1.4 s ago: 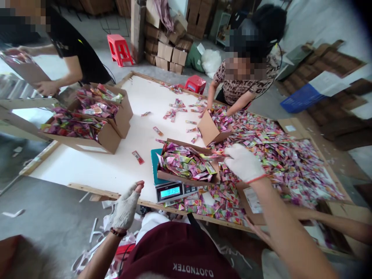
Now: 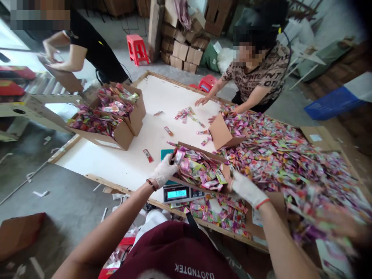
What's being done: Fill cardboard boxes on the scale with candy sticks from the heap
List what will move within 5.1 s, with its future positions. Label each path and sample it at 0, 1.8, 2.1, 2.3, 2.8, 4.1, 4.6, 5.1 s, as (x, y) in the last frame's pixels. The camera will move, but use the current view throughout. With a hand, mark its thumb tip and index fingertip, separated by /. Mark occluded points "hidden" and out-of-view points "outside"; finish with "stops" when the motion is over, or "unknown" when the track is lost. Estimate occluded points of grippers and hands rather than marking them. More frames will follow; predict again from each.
cardboard box of candy sticks: (199, 168) (97, 126) stops
cardboard box of candy sticks: (224, 133) hidden (236, 156) (211, 150) (185, 153) stops

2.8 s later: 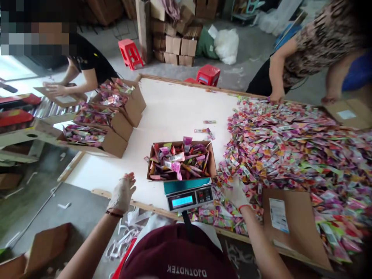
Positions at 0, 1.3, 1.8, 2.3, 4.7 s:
left hand: (126, 175)/(135, 173) (127, 205)/(129, 202) (123, 210)/(127, 207) (127, 208)/(129, 206) unknown

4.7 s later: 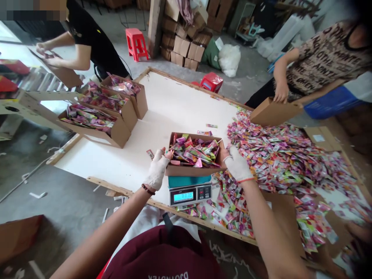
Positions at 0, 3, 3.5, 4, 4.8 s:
cardboard box of candy sticks: (279, 221) (275, 214) (203, 165) (205, 169) (205, 169)

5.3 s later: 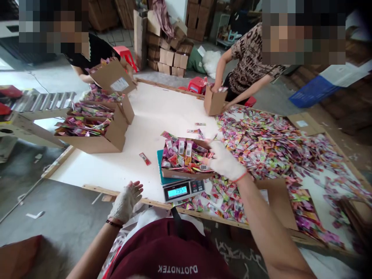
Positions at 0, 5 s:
left hand: (131, 183)/(139, 183) (144, 152)/(149, 155)
right hand: (202, 159)/(204, 141) (214, 157)/(219, 146)

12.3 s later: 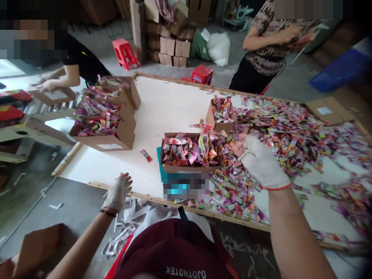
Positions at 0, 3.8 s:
left hand: (123, 173)/(131, 172) (138, 189)/(143, 187)
right hand: (231, 146)/(234, 137) (281, 163)/(277, 162)

